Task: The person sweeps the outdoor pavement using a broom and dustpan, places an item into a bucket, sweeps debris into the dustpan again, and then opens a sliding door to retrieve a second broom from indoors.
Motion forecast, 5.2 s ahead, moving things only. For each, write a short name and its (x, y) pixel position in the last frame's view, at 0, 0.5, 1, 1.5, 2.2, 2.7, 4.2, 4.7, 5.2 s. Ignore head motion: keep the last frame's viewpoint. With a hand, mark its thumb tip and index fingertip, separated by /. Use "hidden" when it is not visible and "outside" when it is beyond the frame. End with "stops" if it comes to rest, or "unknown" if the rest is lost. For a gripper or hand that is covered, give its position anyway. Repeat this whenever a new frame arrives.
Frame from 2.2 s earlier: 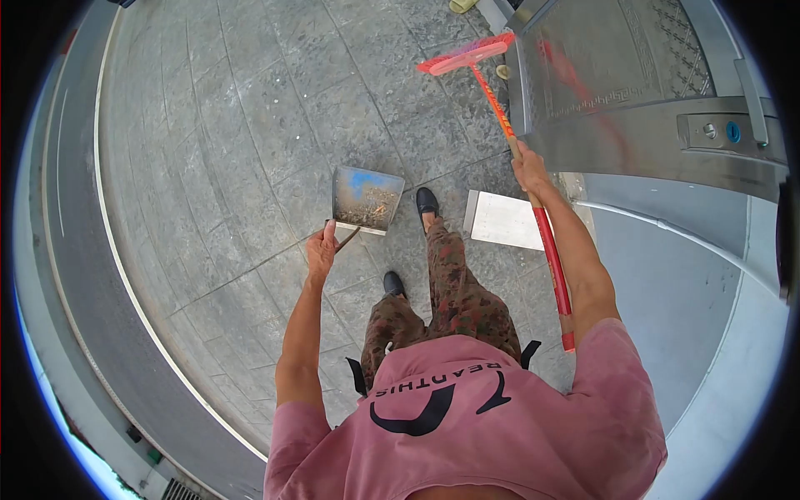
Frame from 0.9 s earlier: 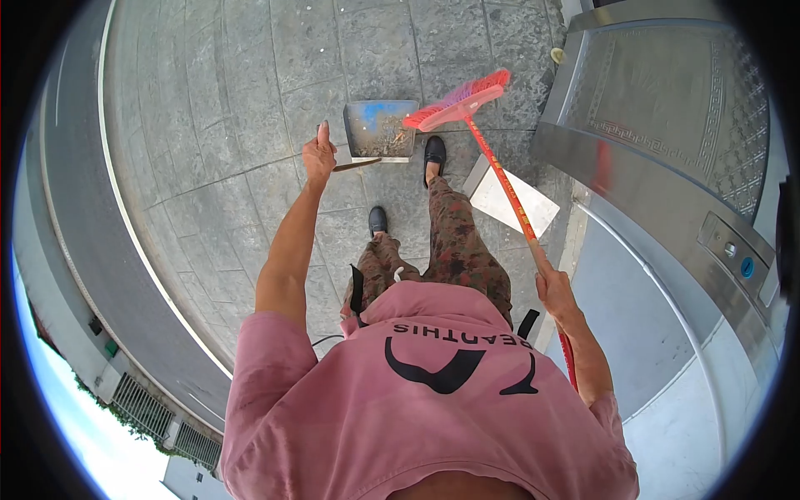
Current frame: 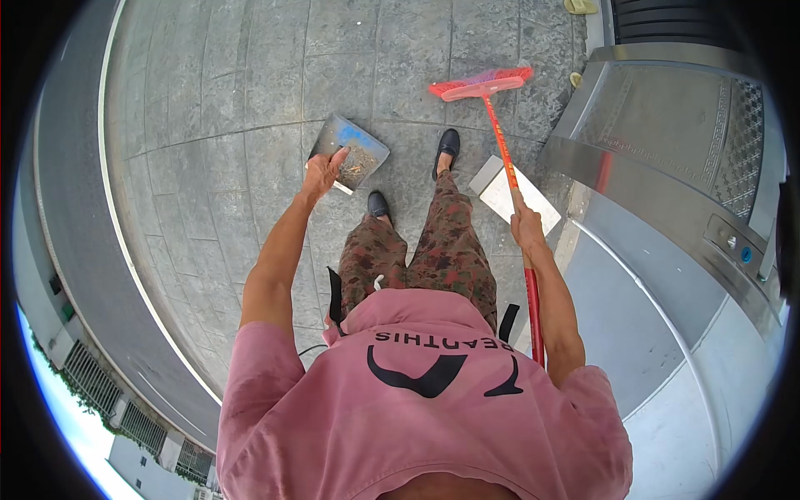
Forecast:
red broom with long orange-red handle: (505, 156) (423, 196) (412, 210) (453, 167) (473, 193) (467, 251) (182, 66) (142, 14) outside
long-handled metal dustpan with blue patch: (350, 154) (334, 171) (328, 170) (285, 189) (279, 276) (314, 312) (165, 223) (115, 152) (98, 116)
left hand: (345, 151)/(336, 170) (340, 148)/(330, 166) (338, 157)/(338, 144) (251, 204)/(271, 221) (255, 301)/(277, 306) (280, 329)/(303, 334) (157, 271)/(175, 268) (98, 200)/(110, 199) (85, 152)/(95, 155)
right hand: (517, 219)/(519, 189) (461, 289)/(463, 259) (437, 265)/(435, 236) (483, 236)/(485, 211) (525, 252)/(522, 229) (514, 301)/(516, 289) (197, 71)/(203, 56) (144, 16)/(151, 6) outside

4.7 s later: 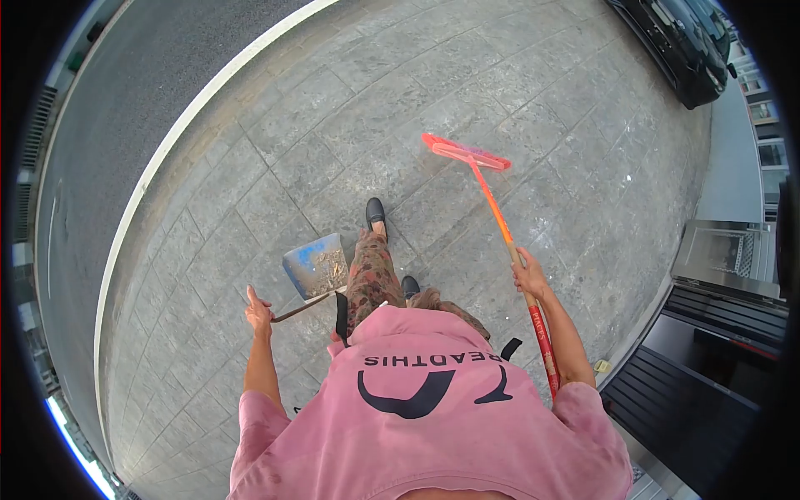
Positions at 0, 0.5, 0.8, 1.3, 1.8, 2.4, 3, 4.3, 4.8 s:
red broom with long orange-red handle: (505, 231) (495, 92) (489, 61) (454, 55) (442, 47) (321, 61) (374, 67) (286, 87) (334, 98)
long-handled metal dustpan with blue patch: (318, 267) (318, 153) (334, 122) (335, 113) (333, 113) (307, 118) (293, 124) (283, 163) (282, 188)
left hand: (249, 283)/(268, 305) (266, 171)/(275, 199) (301, 137)/(297, 161) (315, 122)/(306, 144) (317, 127)/(308, 144) (318, 122)/(310, 141) (319, 114)/(312, 132) (294, 186)/(296, 206) (282, 209)/(290, 232)
right hand: (512, 265)/(516, 248) (501, 109)/(504, 102) (490, 68)/(492, 66) (477, 71)/(474, 67) (451, 59)/(451, 55) (341, 61)/(331, 61) (414, 60)/(403, 60) (296, 86)/(293, 86) (384, 72)/(367, 75)

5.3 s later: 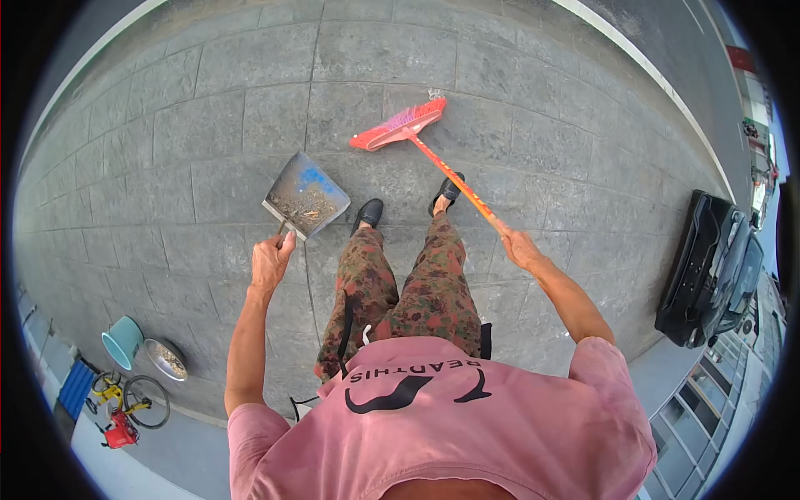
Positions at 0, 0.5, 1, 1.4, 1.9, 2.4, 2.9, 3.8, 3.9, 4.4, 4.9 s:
red broom with long orange-red handle: (468, 192) (509, 160) (533, 206) (507, 220) (520, 225) (429, 270) (452, 241) (472, 324) (453, 328) (424, 354) (425, 350)
long-handled metal dustpan with blue patch: (305, 196) (364, 172) (395, 156) (402, 148) (403, 156) (396, 152) (402, 166) (390, 199) (387, 203) stops
left hand: (294, 232)/(281, 249) (336, 203)/(315, 213) (369, 184)/(344, 190) (412, 177)/(382, 181) (421, 169)/(390, 172) (421, 172)/(393, 170) (422, 167)/(392, 168) (386, 177)/(381, 153) (383, 176)/(385, 153) (376, 165)/(384, 141) (372, 169)/(382, 144)
right hand: (505, 238)/(498, 219) (509, 192)/(511, 181) (529, 258)/(535, 243) (501, 254)/(505, 245) (507, 268)/(519, 252) (433, 336)/(446, 309) (447, 295)/(459, 275) (456, 402)/(455, 384) (441, 400)/(438, 386) (406, 402)/(403, 395) (405, 416)/(409, 402)

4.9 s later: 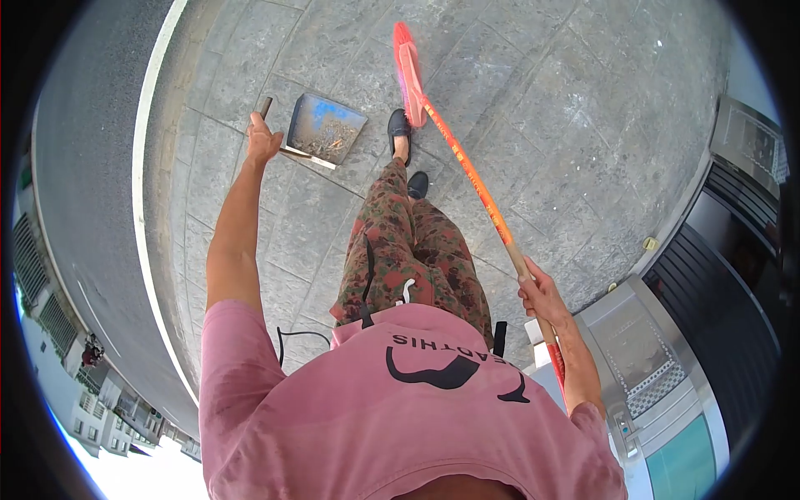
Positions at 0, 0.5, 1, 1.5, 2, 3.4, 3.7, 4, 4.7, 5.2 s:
red broom with long orange-red handle: (480, 189) (523, 212) (526, 207) (465, 246) (404, 237) (508, 353) (540, 332) (530, 337) (462, 312) (416, 310)
long-handled metal dustpan with blue patch: (324, 130) (318, 139) (319, 145) (334, 163) (341, 173) (424, 182) (496, 193) (534, 210) (525, 173) (510, 170)
left hand: (278, 133)/(260, 118) (278, 128)/(259, 114) (279, 119)/(272, 115) (300, 156)/(297, 152) (333, 141)/(328, 138) (399, 147)/(390, 150) (482, 153)/(470, 153) (526, 161)/(519, 160) (509, 154)/(518, 152) (490, 167)/(497, 165)
right hand: (522, 279)/(522, 257) (549, 351)/(559, 323) (535, 328)/(548, 302) (457, 300)/(464, 293) (396, 293)/(408, 268) (493, 373)/(475, 381) (514, 358)/(524, 351) (507, 358)/(515, 349) (454, 320)/(455, 316) (399, 320)/(401, 316)

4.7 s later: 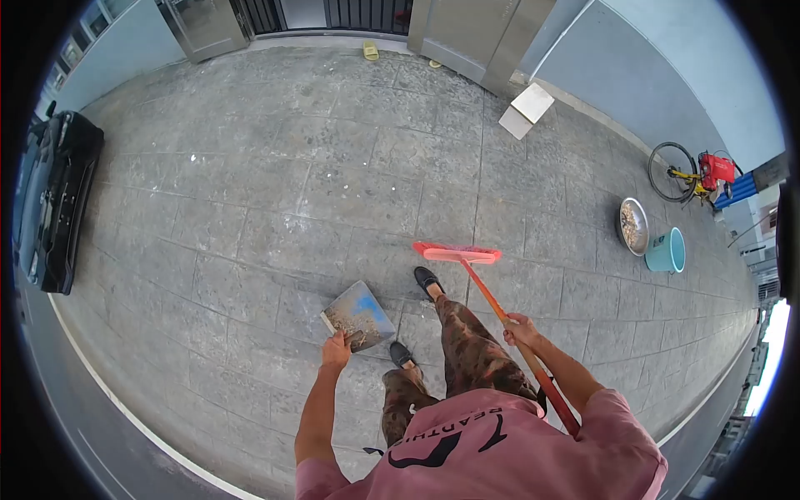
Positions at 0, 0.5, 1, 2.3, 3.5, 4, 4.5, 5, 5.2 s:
red broom with long orange-red handle: (498, 310) (508, 346) (440, 383) (413, 294) (368, 201) (404, 158) (433, 143) (392, 95) (389, 98)
long-handled metal dustpan with blue patch: (359, 317) (364, 324) (370, 319) (328, 291) (319, 269) (319, 269) (322, 263) (302, 223) (290, 194)
left hand: (350, 342)/(346, 334) (368, 344)/(366, 336) (369, 335)/(365, 330) (310, 293)/(310, 299) (305, 288)/(303, 290) (296, 289)/(296, 292) (295, 294)/(297, 296) (265, 257)/(266, 261) (263, 233)/(263, 235)
right hand: (504, 320)/(505, 311) (516, 365)/(518, 354) (461, 406)/(458, 392) (458, 316)/(446, 300) (400, 203)/(385, 199) (439, 171)/(432, 164) (452, 156)/(450, 150) (397, 100)/(401, 96) (392, 103)/(395, 100)

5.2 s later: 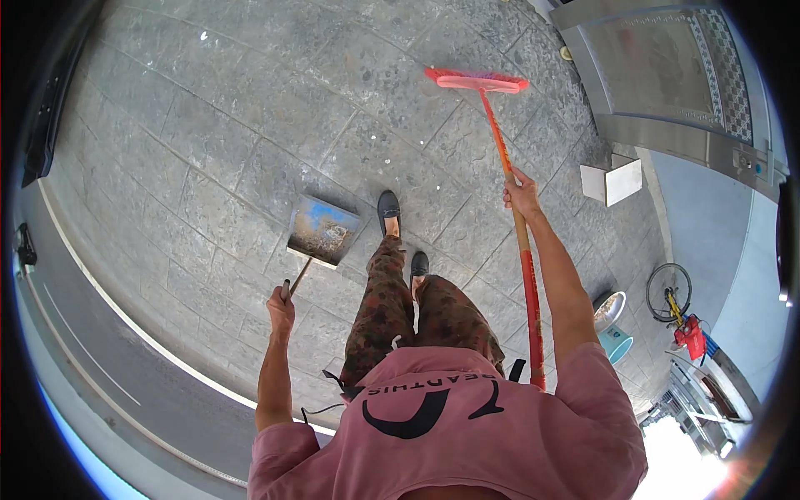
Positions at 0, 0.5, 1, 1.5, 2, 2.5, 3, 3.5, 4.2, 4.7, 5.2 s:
red broom with long orange-red handle: (506, 165) (447, 215) (421, 155) (421, 190) (572, 72) (560, 36) outside outside outside outside outside
long-handled metal dustpan with blue patch: (324, 231) (318, 204) (322, 203) (330, 197) (335, 106) (317, 12) outside outside outside outside outside
left hand: (286, 292)/(286, 294) (299, 233)/(297, 236) (299, 236)/(298, 239) (281, 226)/(281, 233) (247, 138)/(249, 153) (225, 42)/(227, 53) (224, 6)/(221, 16) (214, 11)/(215, 19) (213, 13)/(214, 22) outside outside
right hand: (506, 185)/(511, 169) (460, 253)/(460, 230) (432, 186)/(429, 166) (466, 235)/(454, 213) (576, 93)/(572, 85) (556, 41)/(556, 41) outside outside outside outside outside

